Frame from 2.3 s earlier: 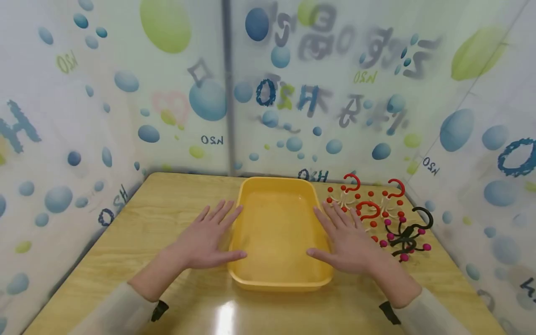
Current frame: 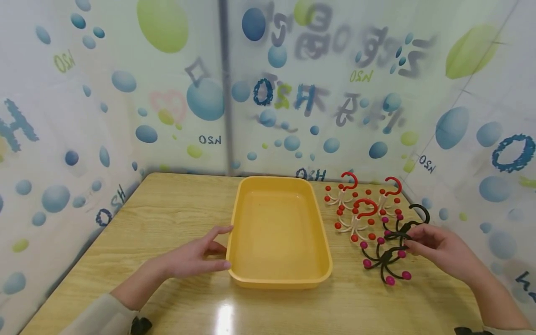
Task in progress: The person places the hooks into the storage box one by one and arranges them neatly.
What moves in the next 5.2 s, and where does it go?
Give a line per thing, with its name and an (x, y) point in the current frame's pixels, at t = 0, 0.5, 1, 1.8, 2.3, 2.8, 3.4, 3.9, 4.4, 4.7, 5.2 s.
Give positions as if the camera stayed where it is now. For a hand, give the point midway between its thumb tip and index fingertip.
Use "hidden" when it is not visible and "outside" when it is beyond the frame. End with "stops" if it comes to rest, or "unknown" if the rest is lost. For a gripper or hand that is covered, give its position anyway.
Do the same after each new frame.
black multi-prong hook with pink tips: (386, 258) (383, 250) (359, 223) (293, 196) (271, 190) (262, 197) stops
right hand: (402, 242) (398, 232) (373, 205) (299, 175) (275, 172) (266, 179) (265, 179) (268, 178) (285, 176) (302, 183) (347, 189)

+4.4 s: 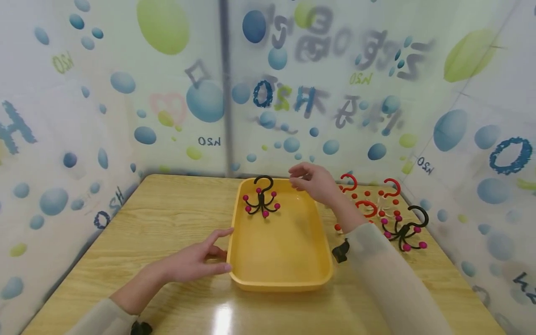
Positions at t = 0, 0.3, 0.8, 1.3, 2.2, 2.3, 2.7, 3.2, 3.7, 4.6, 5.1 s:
white and red multi-prong hook: (363, 211) (363, 211) (363, 211) (363, 211) (359, 225) (358, 225) (358, 226) (355, 219) (340, 205) (296, 198) (292, 200)
right hand: (286, 178) (303, 185) (347, 191) (370, 200) (366, 209) (366, 209) (362, 208) (360, 199) (342, 184) (298, 179) (296, 182)

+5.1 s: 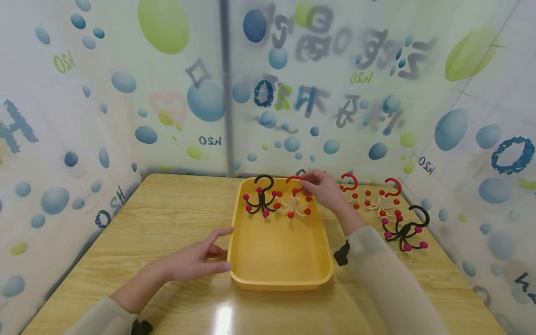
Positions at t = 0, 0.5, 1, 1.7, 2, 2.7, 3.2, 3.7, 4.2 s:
right hand: (296, 181) (296, 184) (304, 185) (340, 201) (354, 212) (391, 215) (419, 212) stops

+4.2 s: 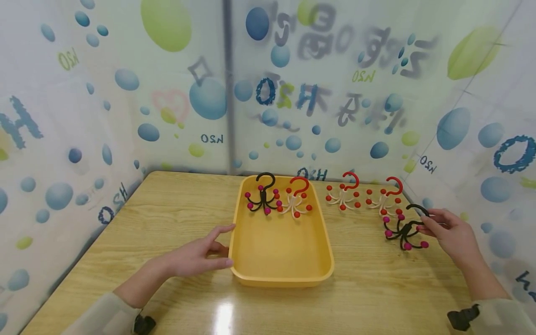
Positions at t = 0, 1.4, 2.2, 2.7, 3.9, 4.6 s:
black multi-prong hook with pink tips: (406, 229) (350, 216) (294, 220) (268, 219) (264, 217) (264, 217)
right hand: (420, 214) (360, 194) (299, 203) (271, 204) (265, 200) (276, 195)

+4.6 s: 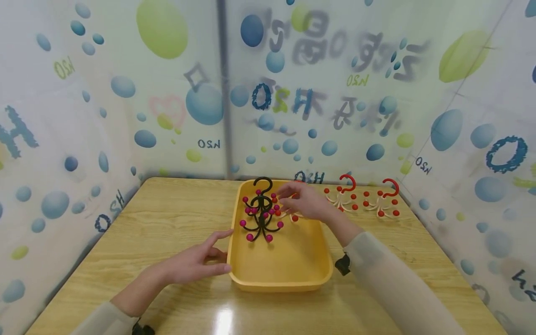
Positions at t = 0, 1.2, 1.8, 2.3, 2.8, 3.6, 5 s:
white and red multi-prong hook: (380, 200) (380, 200) (380, 200) (380, 200) (378, 197) (385, 202) (317, 215)
right hand: (273, 198) (344, 211) (382, 194) (395, 185) (389, 184) (398, 187) (326, 193)

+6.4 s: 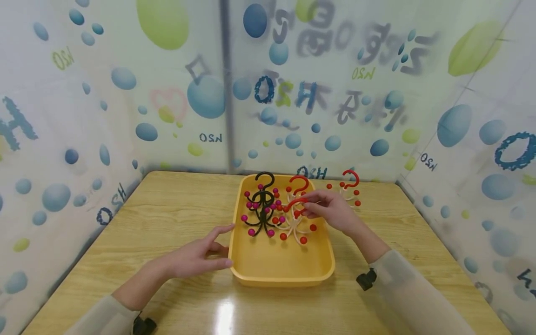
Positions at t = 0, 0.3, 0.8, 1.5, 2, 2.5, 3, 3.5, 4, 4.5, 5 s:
white and red multi-prong hook: (346, 189) (346, 189) (346, 189) (346, 189) (346, 189) (342, 189) (342, 189) (345, 199) (352, 222) (353, 236) (310, 244)
right hand: (299, 203) (300, 203) (308, 203) (347, 190) (356, 178) (348, 177) (348, 177) (353, 184) (357, 202) (359, 211) (317, 218)

